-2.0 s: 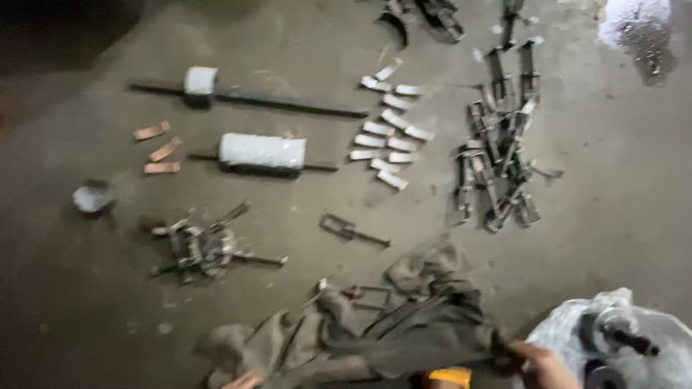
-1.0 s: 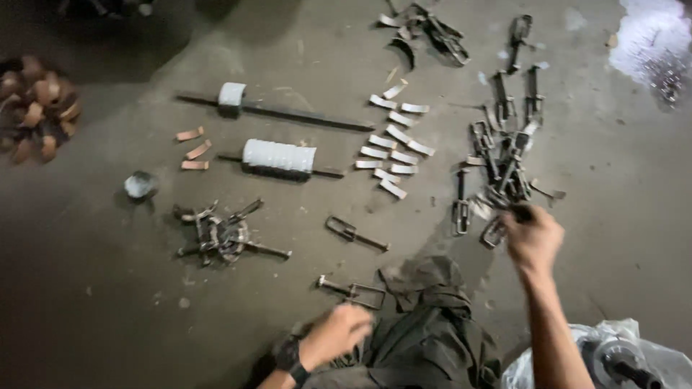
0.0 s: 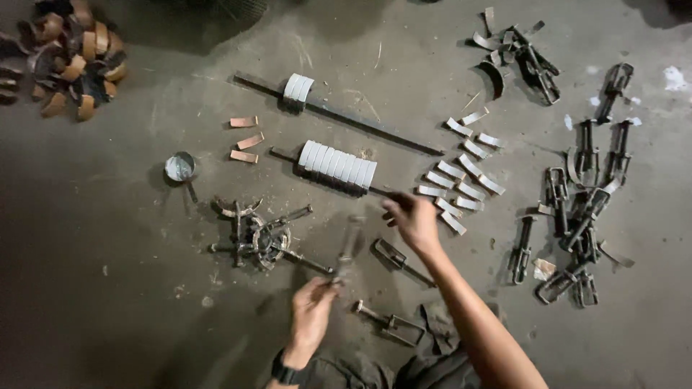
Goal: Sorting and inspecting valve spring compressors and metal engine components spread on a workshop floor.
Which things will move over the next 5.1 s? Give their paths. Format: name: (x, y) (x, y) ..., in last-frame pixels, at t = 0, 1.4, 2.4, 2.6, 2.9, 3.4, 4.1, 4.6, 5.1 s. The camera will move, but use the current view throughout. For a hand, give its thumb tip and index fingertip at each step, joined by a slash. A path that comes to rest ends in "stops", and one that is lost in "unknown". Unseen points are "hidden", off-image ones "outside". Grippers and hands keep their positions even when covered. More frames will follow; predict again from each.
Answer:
steel screw clamp with bolt: (346, 254) (387, 242) (425, 275) (413, 284) (419, 285) (440, 280) (387, 244) (380, 251) (422, 266)
curved clutch shoe with grey coating: (367, 177) (384, 268) (418, 296) (414, 298) (412, 295) (426, 289) (375, 258) (366, 264) (385, 272)
small curved friction pad: (453, 223) (453, 223) (453, 223) (453, 223) (453, 223) (453, 223) (453, 223) (461, 224) (424, 288)
left hand: (335, 291)/(338, 284) (385, 292)/(360, 240) (392, 285)/(420, 269) (384, 270)/(410, 266) (399, 273)/(423, 266) (410, 266)/(441, 266) (364, 261)/(378, 244) (351, 264)/(364, 249) (376, 292)/(395, 272)
right hand: (385, 204)/(382, 195) (412, 306)/(411, 292) (428, 298)/(428, 276) (421, 310)/(420, 284) (429, 313)/(428, 290) (446, 302)/(449, 282) (462, 216)/(480, 178) (453, 227)/(462, 211) (438, 327)/(452, 330)

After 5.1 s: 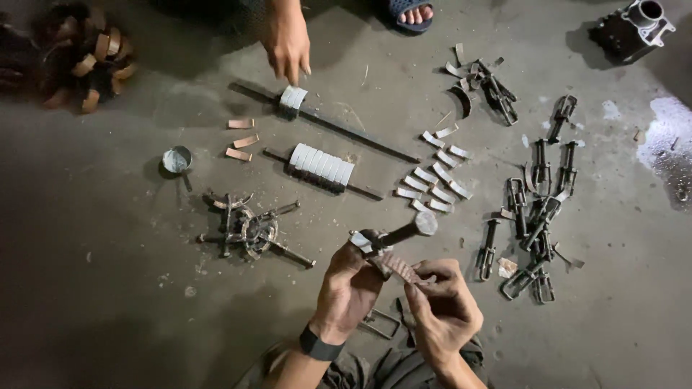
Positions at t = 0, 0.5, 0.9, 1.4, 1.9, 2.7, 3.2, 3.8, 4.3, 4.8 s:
steel screw clamp with bolt: (398, 234) (446, 282) (449, 280) (419, 245) (358, 236) (397, 214) (407, 223) (403, 244) (418, 249) (415, 256)
curved clutch shoe with grey coating: (365, 246) (384, 268) (386, 266) (399, 256) (353, 251) (381, 238) (384, 244) (380, 253) stops
small curved friction pad: (401, 268) (392, 269) (392, 265) (375, 260) (362, 256) (387, 251) hidden hidden hidden hidden
curved steel backing strip: (569, 258) (569, 258) (569, 258) (569, 258) (583, 252) (405, 252) (395, 251) (378, 246) stops
left hand: (358, 250)/(374, 237) (384, 282)/(395, 253) (389, 277)/(399, 254) (387, 259)/(406, 250) (340, 241)/(355, 234) (367, 235)/(377, 225) (368, 237)/(382, 235) (367, 248)/(383, 241) (372, 247)/(385, 240) (377, 250)/(384, 244)
right hand: (410, 281)/(422, 282) (405, 294)/(418, 282) (405, 289)/(412, 280) (415, 257)/(428, 229) (577, 256)/(581, 237) (419, 272)/(433, 253) (394, 269)/(410, 257) (403, 247)/(406, 223) (412, 251)/(418, 237) (431, 261)/(441, 248)

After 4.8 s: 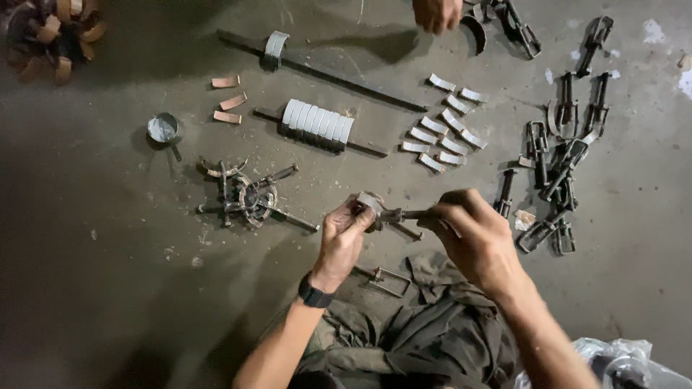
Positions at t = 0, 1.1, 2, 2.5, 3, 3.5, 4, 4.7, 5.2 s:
steel screw clamp with bolt: (411, 215) (400, 230) (395, 236) (399, 237) (401, 243) (397, 249) (384, 235) (326, 221) (339, 251)
curved clutch shoe with grey coating: (370, 211) (367, 218) (373, 216) (380, 220) (387, 224) (379, 232) (368, 219) (315, 215) (329, 237)
curved steel backing strip: (369, 202) (374, 213) (382, 210) (390, 211) (400, 215) (400, 225) (391, 213) (319, 206) (333, 229)
steel screw clamp with U-frame: (404, 229) (404, 229) (404, 229) (404, 229) (404, 229) (404, 229) (404, 229) (391, 214) (415, 196)
left hand: (370, 211)/(378, 204) (375, 223)/(378, 214) (371, 236)/(370, 206) (378, 238)/(382, 207) (380, 243)/(388, 211) (381, 251)/(375, 211) (366, 231)/(351, 194) (334, 229)/(326, 217) (340, 251)/(334, 236)
right hand: (428, 220)/(439, 206) (418, 244)/(427, 243) (411, 248)/(421, 252) (417, 254)/(424, 254) (421, 259)/(421, 277) (420, 271)/(415, 288) (400, 262)/(394, 281) (396, 254)/(392, 240) (415, 201)/(415, 181)

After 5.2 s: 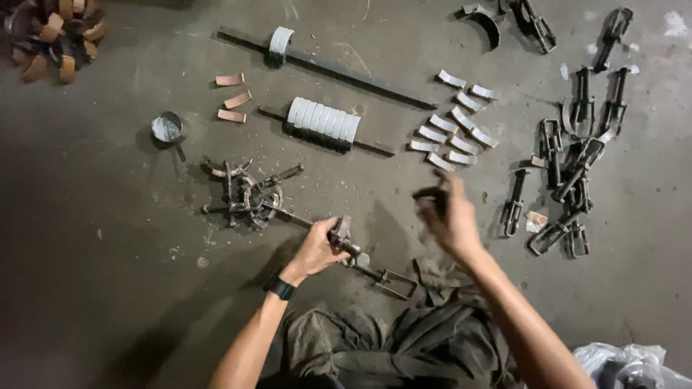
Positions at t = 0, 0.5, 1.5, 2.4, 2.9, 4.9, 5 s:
steel screw clamp with bolt: (349, 249) (384, 272) (405, 265) (388, 248) (387, 242) (338, 193) (342, 194)
curved clutch shoe with grey coating: (339, 233) (377, 259) (399, 256) (371, 227) (367, 220) (357, 209) (360, 211)
curved steel backing strip: (344, 227) (386, 255) (411, 252) (378, 224) (377, 214) (362, 212) (364, 214)
steel screw clamp with U-frame: (430, 197) (413, 313) (421, 274) (438, 263) (420, 267) (400, 203) (400, 203)
left hand: (351, 248)/(345, 233) (368, 276)/(383, 247) (408, 278)/(410, 262) (364, 247)/(368, 216) (367, 243)/(374, 203) (332, 189)/(333, 189) (338, 186)/(338, 187)
right hand: (428, 200)/(428, 179) (411, 331)/(384, 318) (414, 298)/(405, 284) (423, 268)/(422, 249) (406, 272)/(404, 258) unknown

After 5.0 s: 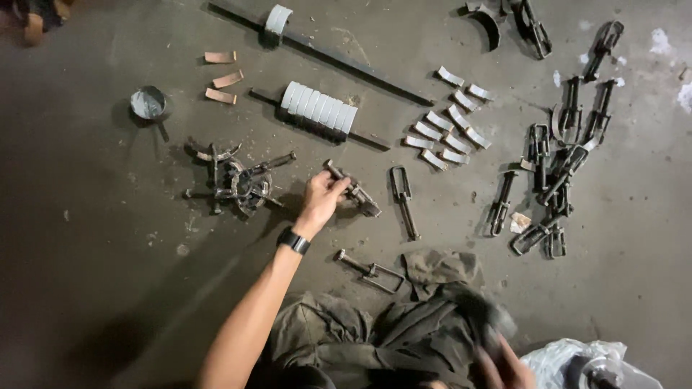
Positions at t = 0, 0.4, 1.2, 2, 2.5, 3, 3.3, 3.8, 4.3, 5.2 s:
steel screw clamp with bolt: (351, 188) (353, 185) (333, 178) (190, 200) (217, 182) (201, 194) stops
curved clutch shoe with grey coating: (367, 205) (364, 203) (355, 201) (194, 217) (185, 204) (178, 193) stops
metal hammer: hidden (410, 240) (442, 243) (513, 310) (545, 317) stops
steel screw clamp with bolt: (501, 205) (501, 205) (501, 205) (501, 205) (501, 205) (463, 200) (430, 202) (269, 192) (318, 171) (381, 187)
curved clutch shoe with grey coating: (347, 121) (347, 121) (347, 121) (347, 121) (347, 121) (347, 121) (347, 121) (347, 121) (388, 187) (375, 218)
left hand: (346, 179)/(346, 180) (355, 181)/(350, 182) (330, 164)/(331, 167) (189, 202)/(196, 197) (224, 189)/(221, 156) (414, 225)/(414, 205) (426, 233)/(434, 238) (275, 214)/(281, 208) (319, 204)/(320, 187) (361, 213)/(375, 204)

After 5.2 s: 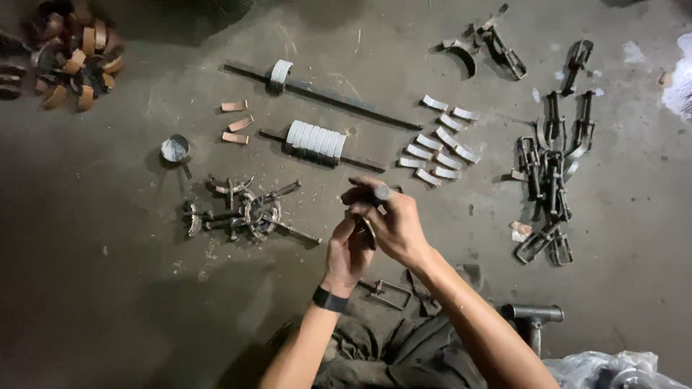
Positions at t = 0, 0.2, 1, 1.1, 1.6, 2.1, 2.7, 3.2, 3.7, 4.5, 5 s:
steel screw clamp with bolt: (373, 202) (374, 200) (366, 209) (370, 212) (369, 205) (409, 225) (446, 262) (427, 235) (382, 207) (366, 204) (377, 189)
curved clutch shoe with grey coating: (367, 228) (370, 229) (358, 217) (355, 218) (349, 218) (363, 224) (379, 235) (381, 227) (372, 220) (348, 214) (354, 209)
small curved friction pad: (428, 177) (428, 177) (428, 177) (428, 177) (419, 182) (398, 242) (385, 236) (379, 221) (379, 227) (356, 223) (364, 218)
curved steel backing strip: hidden hidden hidden hidden hidden hidden hidden hidden hidden (583, 166) (403, 228)
left hand: (348, 217)/(360, 209) (352, 222)/(358, 210) (341, 210)/(354, 200) (340, 212)/(350, 201) (333, 216)/(339, 203) (347, 224)/(365, 210) (380, 247)/(386, 224) (376, 225)/(384, 217) (361, 209)/(375, 202) (335, 204)/(346, 205) (336, 203)/(352, 199)
right hand: (359, 201)/(357, 181) (362, 205)/(359, 180) (420, 174)/(439, 131) (420, 177)/(439, 141) (414, 185)/(417, 176) (399, 254)/(407, 255) (393, 254)/(403, 241) (409, 242)/(422, 221) (440, 207)/(449, 166) (581, 177)/(583, 176) (412, 248)/(421, 229)

